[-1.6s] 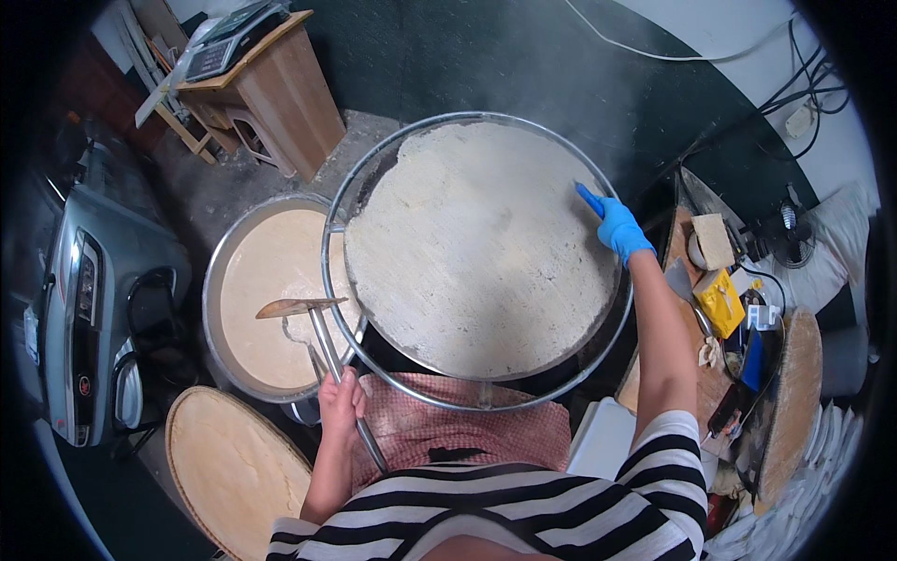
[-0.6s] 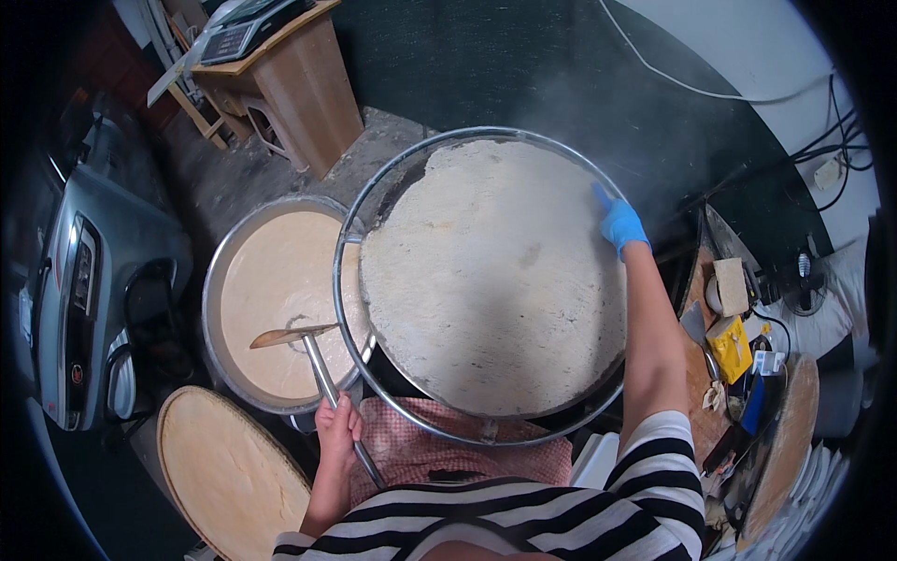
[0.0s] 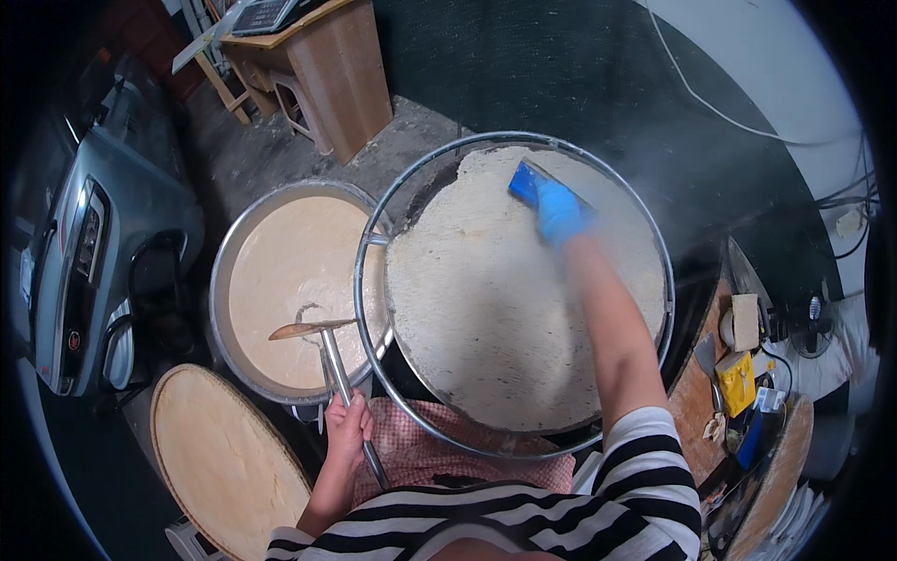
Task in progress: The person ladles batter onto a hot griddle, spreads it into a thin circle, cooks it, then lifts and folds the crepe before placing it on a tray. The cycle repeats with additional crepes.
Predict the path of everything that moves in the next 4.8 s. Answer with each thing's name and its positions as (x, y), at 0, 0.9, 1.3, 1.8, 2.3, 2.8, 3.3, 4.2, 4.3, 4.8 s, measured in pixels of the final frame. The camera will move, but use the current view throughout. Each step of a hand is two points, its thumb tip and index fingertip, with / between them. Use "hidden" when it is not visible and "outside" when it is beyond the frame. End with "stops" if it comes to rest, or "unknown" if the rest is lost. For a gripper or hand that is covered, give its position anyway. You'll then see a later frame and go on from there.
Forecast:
blue scraper with metal blade: (540, 187) (480, 191) (508, 214) (519, 313) (594, 276) (565, 300) (557, 267) (510, 384) (503, 414) (558, 458)
wooden T-shaped batter spreader with metal handle: (329, 345) (321, 348) (296, 362) (301, 390) (307, 392) (317, 388) (320, 390) (351, 411) (358, 419) (408, 459)
left hand: (357, 394)/(362, 398) (356, 398)/(360, 401) (344, 406)/(348, 410) (352, 424)/(356, 425) (356, 423)/(359, 427) (360, 422)/(363, 426) (364, 425)/(368, 429) (382, 429)/(387, 433) (377, 427)/(391, 433) (391, 432)/(426, 448)
right hand: (541, 190)/(540, 186) (476, 206)/(474, 197) (523, 249)/(519, 223) (526, 313)/(535, 300) (610, 304)/(608, 283) (561, 317)/(558, 299) (575, 293)/(563, 266) (505, 401)/(498, 383) (502, 428)/(491, 410) (568, 477)/(556, 458)

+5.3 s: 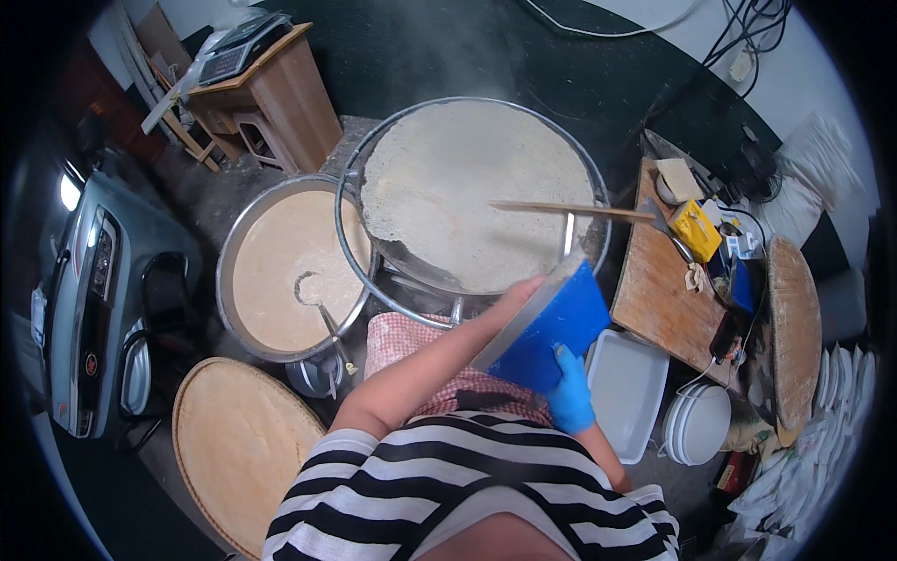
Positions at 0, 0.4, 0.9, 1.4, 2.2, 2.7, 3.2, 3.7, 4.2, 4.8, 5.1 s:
blue scraper with metal blade: (547, 330) (627, 403) (614, 395) (600, 378) (542, 351) (540, 346) (540, 345) (540, 344) (540, 345) (526, 337) (526, 316)
wooden T-shaped batter spreader with metal handle: (570, 222) (643, 354) (618, 373) (610, 356) (614, 392) stops
left hand: (553, 291)/(564, 286) (500, 346)/(508, 340) (431, 347)/(436, 343) (399, 346)/(404, 343) (393, 340)/(399, 343) (393, 339)/(400, 343) (394, 338)/(400, 343) (392, 338)/(399, 341) (392, 338)/(398, 342) (387, 296)/(394, 299) (404, 300)/(409, 304)
right hand: (562, 346)/(549, 332) (630, 411)/(611, 411) (620, 400)/(604, 404) (606, 385)/(591, 378) (552, 363)/(555, 348) (552, 359)/(556, 346) (553, 356)/(556, 343) (553, 356)/(556, 342) (550, 357)/(554, 343) (533, 359)/(533, 339) (530, 344)/(530, 324)

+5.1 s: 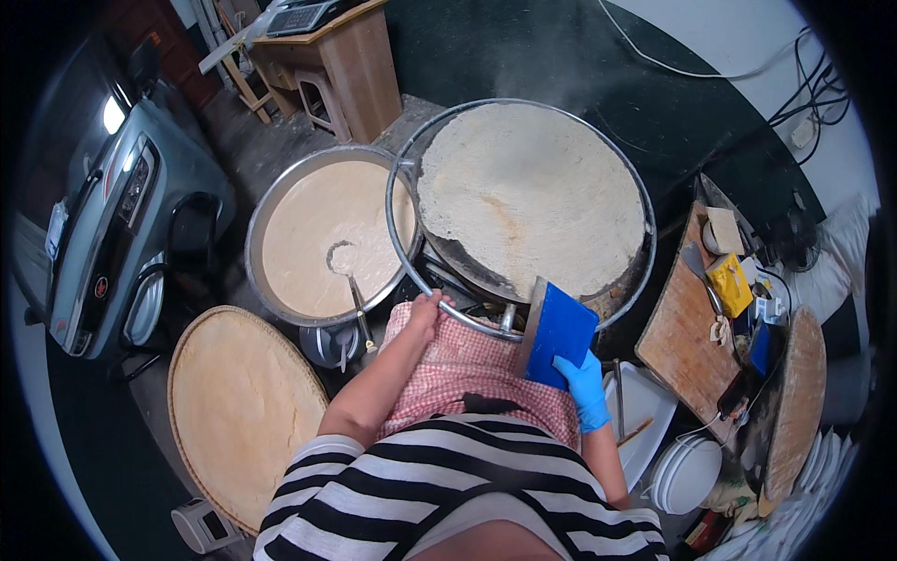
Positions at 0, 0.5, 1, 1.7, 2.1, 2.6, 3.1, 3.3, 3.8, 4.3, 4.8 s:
blue scraper with metal blade: (558, 332) (498, 261) (515, 308) (568, 299) (494, 312) (462, 273) (442, 252) (436, 248) (432, 235) (433, 227) (428, 224)
left hand: (438, 289)/(441, 294) (486, 338)/(489, 342) (476, 347)/(479, 348) (441, 308)/(456, 316) (445, 294)/(450, 297) (451, 291)/(451, 297) (490, 328)/(492, 329) (500, 338)/(501, 341) (453, 296)/(459, 302) (433, 275)/(439, 285) (507, 334)/(511, 340)
right hand: (555, 360)/(559, 340) (521, 283)/(509, 258) (538, 331)/(523, 300) (576, 321)/(571, 297) (523, 330)/(510, 308) (485, 291)/(474, 272) (465, 267)/(459, 252) (459, 262)/(456, 254) (455, 248)/(452, 239) (454, 239)/(451, 230) (448, 233)/(450, 229)

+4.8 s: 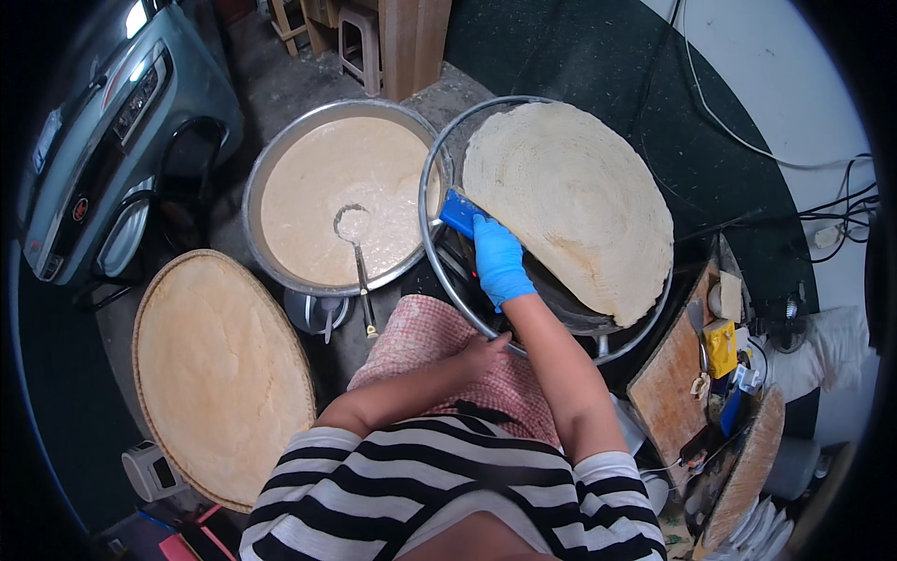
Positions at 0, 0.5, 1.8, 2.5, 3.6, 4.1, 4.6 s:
blue scraper with metal blade: (462, 215) (466, 209) (525, 187) (554, 176) (549, 296) (539, 300) (560, 293)
large thin crepe: (570, 206) (572, 204) (594, 189) (608, 186) (575, 204) (574, 208) (582, 203)
left hand: (510, 343)/(510, 348) (449, 308)/(455, 310) (448, 316)/(454, 310) (446, 317)/(451, 311) (448, 315)/(452, 314) (466, 227)/(464, 194) (470, 219)/(475, 177)
right hand: (482, 231)/(484, 227) (486, 224)/(486, 220) (543, 186)/(549, 181) (568, 169)/(576, 162) (559, 309)/(565, 282) (551, 322)/(558, 290) (570, 319)/(575, 293)

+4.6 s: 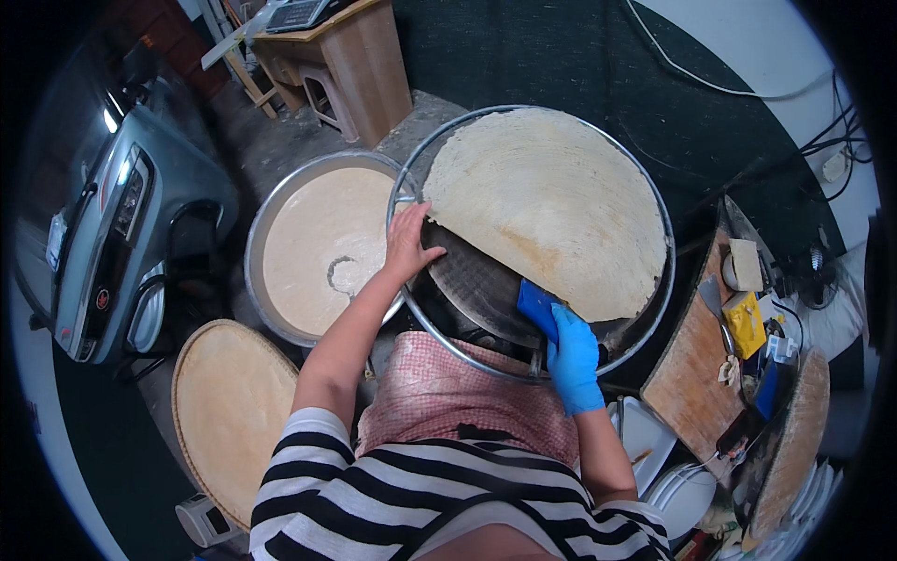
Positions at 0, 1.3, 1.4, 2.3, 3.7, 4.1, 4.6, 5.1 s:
blue scraper with metal blade: (540, 310) (582, 415) (582, 414) (587, 412) (609, 378) stops
large thin crepe: (547, 210) (541, 263) (542, 264) (544, 275) (247, 431) (237, 452) (247, 454) (245, 411)
left hand: (441, 252)/(433, 211) (477, 350)/(491, 337) (488, 353)/(500, 341) (592, 370)/(593, 364) (178, 475)/(185, 464) (277, 504)/(281, 499) (324, 512)/(329, 510) (330, 512)/(332, 513)
right hand: (556, 335)/(556, 307) (588, 428)/(579, 414) (588, 427)/(580, 413) (595, 425)/(585, 412) (582, 410)/(602, 386) (586, 410)/(605, 385) stops

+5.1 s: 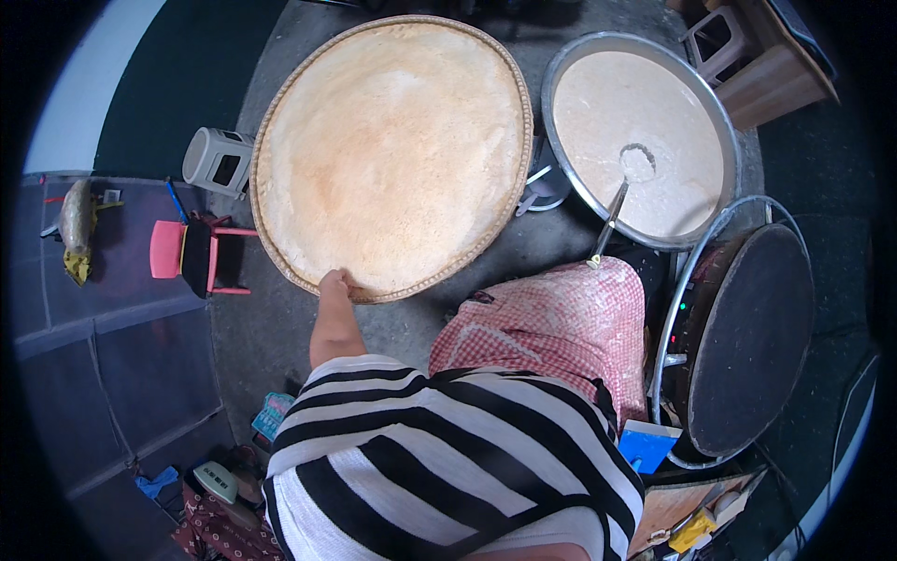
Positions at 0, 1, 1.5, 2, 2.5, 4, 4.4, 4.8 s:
blue scraper with metal blade: (648, 445) (640, 500) (650, 512) stops
wooden T-shaped batter spreader with metal handle: hidden (572, 489) (572, 489) (564, 470) (534, 501) (554, 493) (556, 512) (555, 536)
metal ladle: (625, 184) (625, 184) (625, 184) (620, 177) (622, 175) (654, 213) (658, 205) (662, 190)
left hand: (345, 266)/(343, 267) (500, 196)/(498, 174) (580, 190)/(574, 168) (596, 207)/(586, 169) (584, 217)/(581, 201) (619, 221)/(616, 222) (615, 213)/(610, 211) (612, 195)/(616, 199)
right hand: (606, 445)/(631, 447) (634, 510)/(635, 504) (602, 513)/(600, 510) (561, 456)/(560, 457) (534, 479)/(534, 474) (545, 482)/(539, 481) (540, 498)/(532, 496) (535, 509)/(525, 504)

